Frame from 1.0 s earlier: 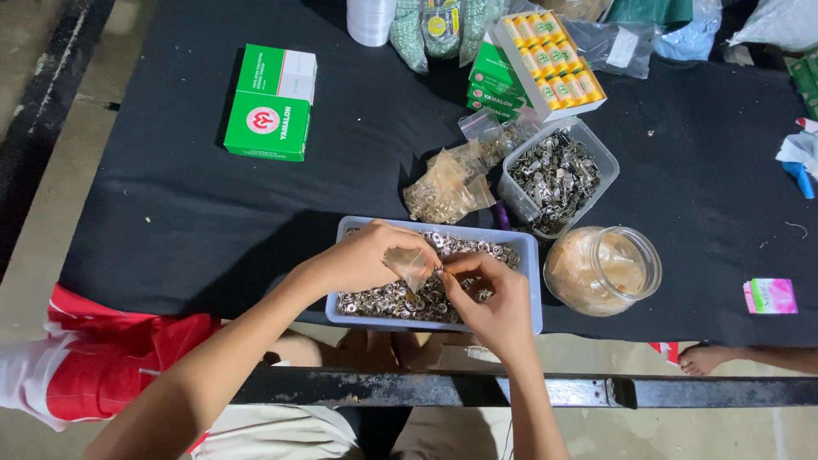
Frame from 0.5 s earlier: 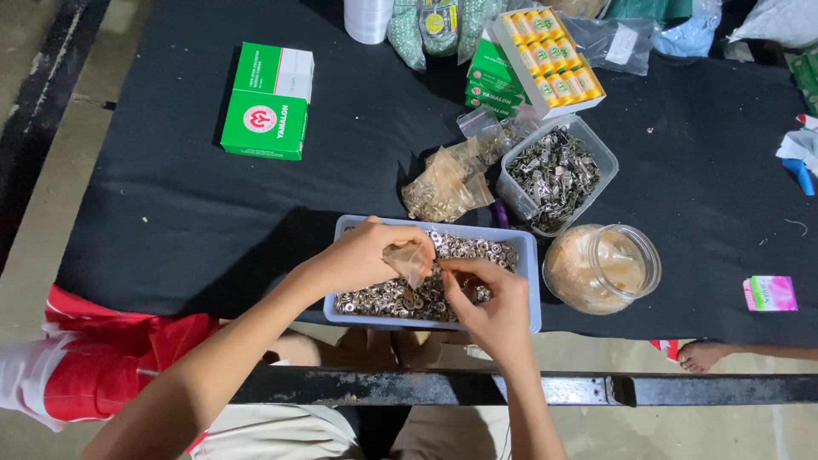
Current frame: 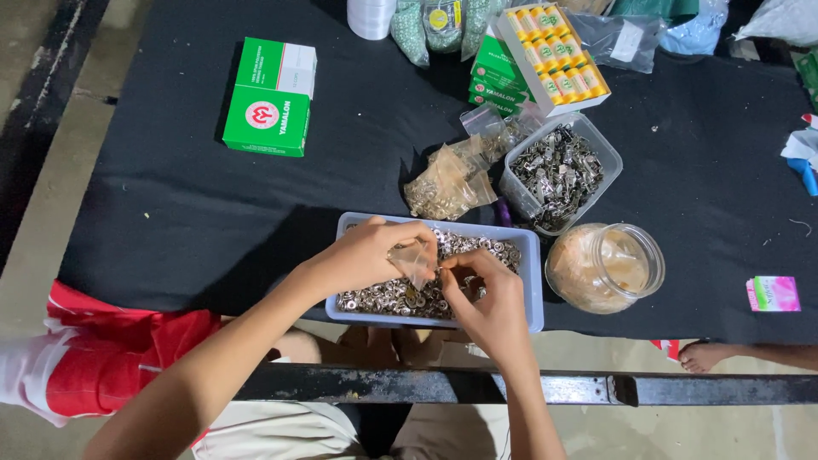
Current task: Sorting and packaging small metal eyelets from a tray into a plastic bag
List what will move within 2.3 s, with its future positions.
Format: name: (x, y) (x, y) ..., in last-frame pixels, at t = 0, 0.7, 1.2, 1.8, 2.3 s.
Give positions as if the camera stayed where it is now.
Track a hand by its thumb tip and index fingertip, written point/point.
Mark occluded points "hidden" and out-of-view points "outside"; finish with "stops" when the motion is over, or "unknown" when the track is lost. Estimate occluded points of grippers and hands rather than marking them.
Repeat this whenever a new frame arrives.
small clear plastic bag: (412, 262) (417, 270) (419, 254) (459, 212) (428, 246)
left hand: (425, 279)/(430, 253) (416, 280)/(439, 258) (434, 277)/(443, 243) (484, 227)/(492, 215) (449, 263)/(455, 231)
right hand: (448, 269)/(440, 264) (439, 272)/(432, 268) (469, 260)/(456, 253) (449, 274)/(439, 267) (470, 253)/(459, 231)

